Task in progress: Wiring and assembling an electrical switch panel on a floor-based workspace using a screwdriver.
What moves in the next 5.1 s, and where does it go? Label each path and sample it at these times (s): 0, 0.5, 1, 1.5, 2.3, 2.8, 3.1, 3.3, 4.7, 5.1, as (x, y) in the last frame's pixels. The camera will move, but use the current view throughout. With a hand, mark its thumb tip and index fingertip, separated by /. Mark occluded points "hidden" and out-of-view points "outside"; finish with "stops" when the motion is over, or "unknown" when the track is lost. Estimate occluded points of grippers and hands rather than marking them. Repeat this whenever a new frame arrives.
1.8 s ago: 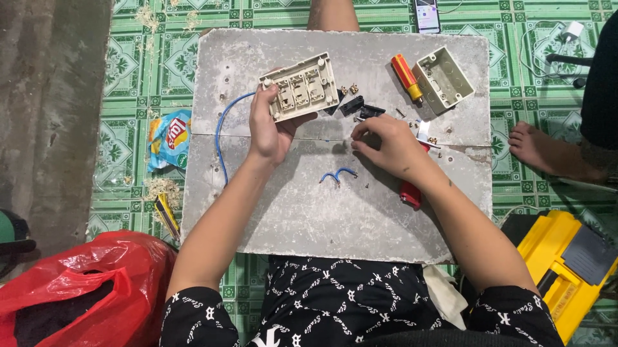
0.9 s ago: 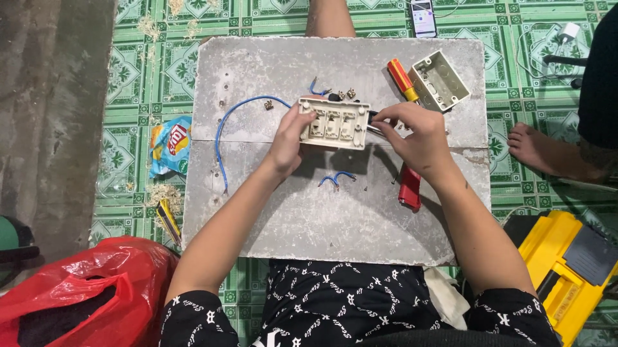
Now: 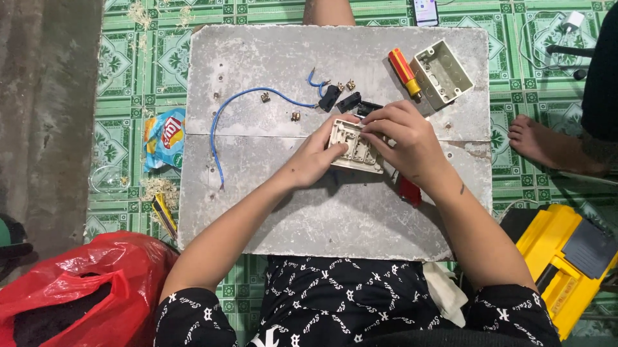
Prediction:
cream plastic switch panel: (359, 147) (363, 148) (365, 149) (360, 144) (358, 140) (321, 91) (305, 73) (331, 90) (313, 94) (334, 110)
left hand: (347, 149)/(359, 120) (351, 153)/(360, 122) (347, 155)/(360, 123) (344, 144)/(358, 117) (338, 138)/(351, 114) (304, 96)/(306, 66) (293, 96)/(286, 66) (316, 111)/(328, 94) (298, 100)/(303, 74) (321, 115)/(328, 88)
right hand: (367, 129)/(366, 129) (367, 130)/(367, 132) (366, 138)/(366, 137) (366, 137)/(364, 133) (355, 143)/(348, 138) (367, 120)/(360, 120) (339, 148)/(330, 125) (331, 150)/(326, 124) (341, 131)/(343, 129) (361, 126)/(361, 123)

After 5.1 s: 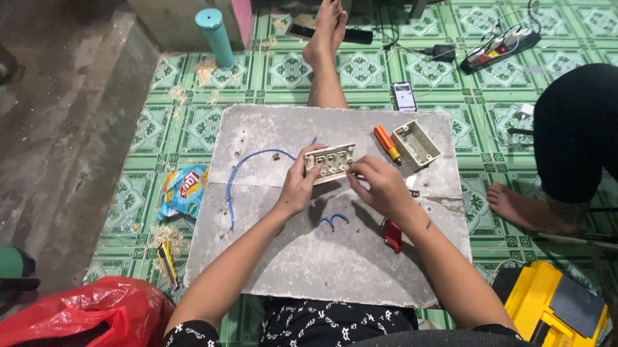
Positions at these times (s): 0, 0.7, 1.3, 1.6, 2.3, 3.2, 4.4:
cream plastic switch panel: (329, 164) (341, 181) (340, 182) (340, 181) (340, 181) (339, 179) (319, 147)
left hand: (318, 168)/(324, 148) (334, 186)/(342, 161) (333, 185)/(341, 161) (333, 184)/(341, 160) (332, 184)/(340, 161) (331, 182)/(341, 158) (304, 160)/(313, 140)
right hand: (351, 177)/(350, 174) (345, 172)/(344, 171) (345, 172)/(344, 170) (345, 173)/(343, 171) (346, 171)/(344, 169) (343, 171)/(341, 168) (340, 183)/(337, 180)

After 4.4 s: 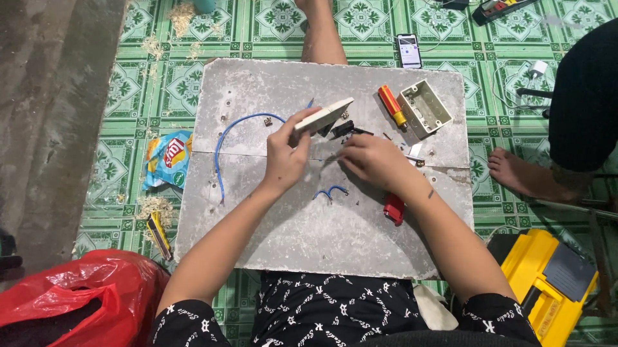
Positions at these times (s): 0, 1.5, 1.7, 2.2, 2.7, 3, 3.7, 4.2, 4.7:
cream plastic switch panel: (323, 118) (350, 154) (351, 155) (352, 155) (352, 153) (352, 154) (350, 153) (343, 149) (340, 153)
left hand: (306, 132)/(317, 110) (343, 160)/(353, 132) (346, 162)/(353, 132) (344, 163)/(350, 132) (344, 162)/(351, 132) (345, 162)/(352, 130) (345, 160)/(350, 130) (327, 145)/(334, 123) (333, 146)/(329, 130)
right hand: (345, 158)/(341, 155) (356, 145)/(354, 144) (355, 145)/(354, 142) (354, 145)/(353, 143) (354, 144)/(352, 139) (353, 144)/(353, 141) (355, 144)/(353, 140) (350, 167)/(345, 128) (338, 171)/(338, 133)

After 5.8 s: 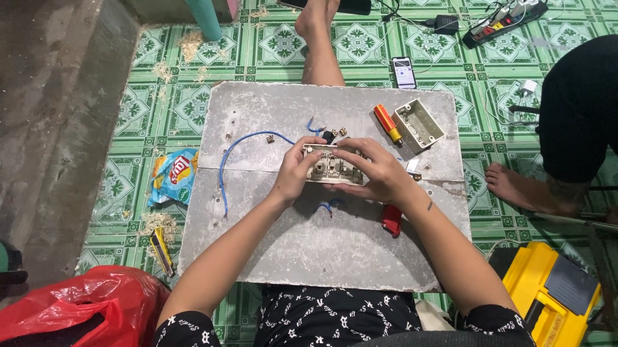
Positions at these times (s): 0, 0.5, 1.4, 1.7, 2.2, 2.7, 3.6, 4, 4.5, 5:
left hand: (320, 151)/(325, 142) (321, 157)/(321, 145) (314, 153)/(317, 146) (320, 156)/(318, 146) (317, 155)/(316, 145) (320, 155)/(319, 144) (318, 159)/(323, 141) (319, 159)/(316, 144) (321, 157)/(318, 143) (302, 142)/(318, 136)

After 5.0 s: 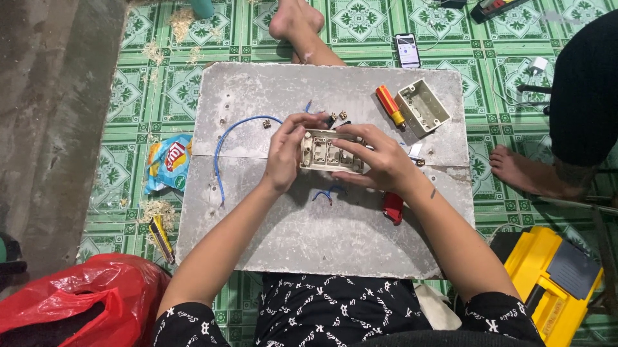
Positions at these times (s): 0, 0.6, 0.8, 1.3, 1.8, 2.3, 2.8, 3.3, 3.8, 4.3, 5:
cream plastic switch panel: (332, 151) (326, 131) (312, 121) (315, 127) (318, 128) (334, 145) (343, 155) (344, 154) (345, 155) (346, 154) (352, 157)
left hand: (302, 126)/(319, 120) (310, 128)/(306, 105) (295, 121)/(289, 103) (299, 126)/(295, 108) (299, 125)/(298, 109) (319, 147)/(328, 128) (337, 156)/(340, 152) (336, 156)/(338, 155) (339, 156)/(339, 157) (332, 162)/(333, 118) (338, 170)/(343, 132)
right hand: (335, 170)/(332, 141) (347, 143)/(347, 121) (359, 143)/(357, 138) (365, 170)/(358, 165) (361, 171)/(360, 165) (359, 149)/(359, 145) (345, 150)/(344, 147) (342, 151)/(341, 149) (341, 156)/(343, 154) (351, 150)/(353, 150) (353, 151)/(355, 149)

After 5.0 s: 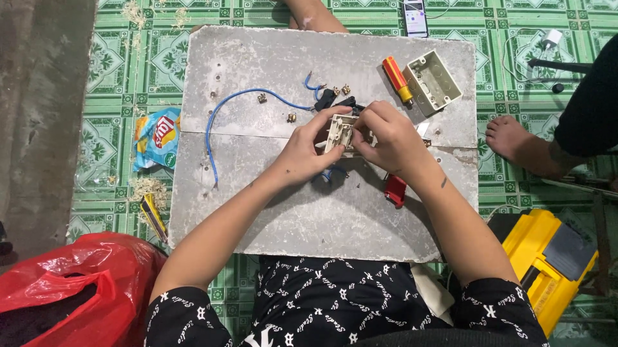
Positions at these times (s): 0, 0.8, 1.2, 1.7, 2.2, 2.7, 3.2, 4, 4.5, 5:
cream plastic switch panel: (355, 136) (353, 135) (345, 130) (342, 127) (344, 115) (344, 116) (324, 97) (325, 105) (331, 110) (347, 136)
left hand: (340, 150)/(347, 108) (337, 146)/(344, 107) (331, 137)/(335, 99) (328, 132)/(335, 102) (336, 123)/(346, 106) (331, 127)/(343, 117) (309, 106)/(318, 88) (314, 111)/(309, 88) (319, 117)/(314, 98) (341, 139)/(339, 115)
right hand: (357, 129)/(359, 127) (354, 128)/(355, 126) (357, 121)/(353, 105) (357, 118)/(354, 106) (368, 111)/(364, 97) (379, 102)/(372, 93) (377, 110)/(374, 110) (334, 130)/(339, 131) (341, 153)/(339, 151) (347, 120)/(347, 122)

